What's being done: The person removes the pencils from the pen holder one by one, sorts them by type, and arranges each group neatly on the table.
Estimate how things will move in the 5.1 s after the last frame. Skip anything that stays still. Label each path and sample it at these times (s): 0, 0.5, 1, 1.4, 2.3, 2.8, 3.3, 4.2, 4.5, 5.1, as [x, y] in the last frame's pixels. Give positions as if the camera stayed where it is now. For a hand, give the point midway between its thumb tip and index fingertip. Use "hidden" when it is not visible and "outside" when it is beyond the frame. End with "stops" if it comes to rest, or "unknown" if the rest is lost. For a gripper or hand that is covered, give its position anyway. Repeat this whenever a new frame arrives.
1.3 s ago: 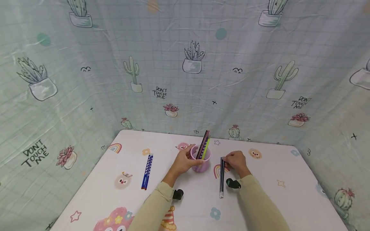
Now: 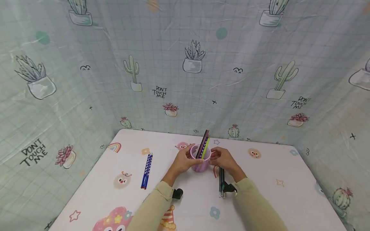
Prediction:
blue patterned pencil: [203, 147] [203, 147] [203, 147] [203, 147] [205, 143] [203, 143] [186, 136] [152, 154] [150, 160] [149, 166]
left hand: [198, 152] [199, 152] [200, 150] [202, 147] [204, 147] [203, 142] [187, 132] [153, 151] [152, 155] [151, 160]
right hand: [209, 158] [199, 157] stops

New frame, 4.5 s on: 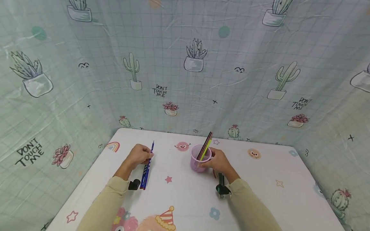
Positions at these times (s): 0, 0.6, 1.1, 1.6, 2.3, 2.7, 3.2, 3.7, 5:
blue patterned pencil: [150, 160] [149, 166] [148, 167] [149, 169] [148, 171] [148, 172] [148, 172] hidden [149, 172]
left hand: [151, 156] [150, 160] [150, 161] [149, 163] [148, 165] [147, 165] [148, 164] [166, 159] [200, 154]

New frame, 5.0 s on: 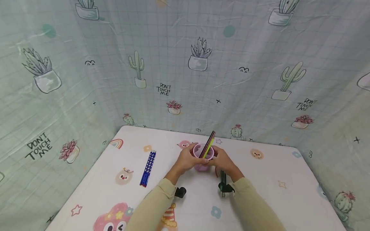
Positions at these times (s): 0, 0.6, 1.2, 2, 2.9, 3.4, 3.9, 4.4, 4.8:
dark green pencil: [207, 144] [207, 144] [206, 144] [208, 140] [222, 129] [228, 145] [228, 158] [228, 162] [228, 165]
right hand: [203, 156] [211, 137] [211, 132] [212, 125] [230, 111] [232, 125] [229, 137] [228, 142] [227, 145]

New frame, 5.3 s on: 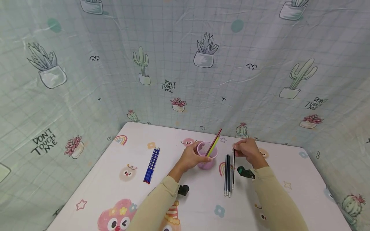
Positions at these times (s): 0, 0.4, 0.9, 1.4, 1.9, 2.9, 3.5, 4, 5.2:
dark green pencil: [234, 167] [234, 168] [234, 169] [232, 171] [232, 173] [232, 176] [232, 176] [232, 177] [232, 181]
right hand: [232, 146] [233, 147] [232, 150] [231, 152] [231, 154] [230, 159] [231, 160] [232, 159] [210, 154]

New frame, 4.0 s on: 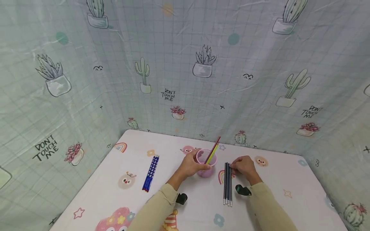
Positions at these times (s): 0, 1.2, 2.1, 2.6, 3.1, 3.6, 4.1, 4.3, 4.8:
neon yellow pencil: [212, 155] [212, 155] [215, 150] [216, 149] [201, 141] [186, 143] [172, 148] [167, 150] [161, 156]
left hand: [205, 158] [205, 158] [213, 155] [214, 153] [200, 139] [186, 139] [172, 143] [168, 145] [161, 152]
right hand: [231, 167] [209, 161] [208, 161] [208, 160] [206, 163] stops

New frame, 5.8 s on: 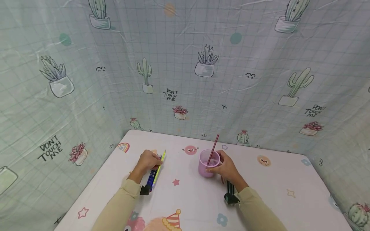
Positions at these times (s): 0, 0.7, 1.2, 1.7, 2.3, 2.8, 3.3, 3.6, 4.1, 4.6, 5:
red pencil: [213, 150] [213, 150] [213, 150] [213, 150] [213, 150] [213, 150] [213, 150] [210, 147] [214, 142] [223, 140] [230, 145]
left hand: [160, 164] [155, 168] [155, 168] [171, 161] [196, 159] [205, 158] stops
right hand: [208, 162] [208, 163] [208, 162] [208, 162] [208, 162] [208, 161] [214, 146] [212, 142] [217, 134] [224, 129] [230, 131]

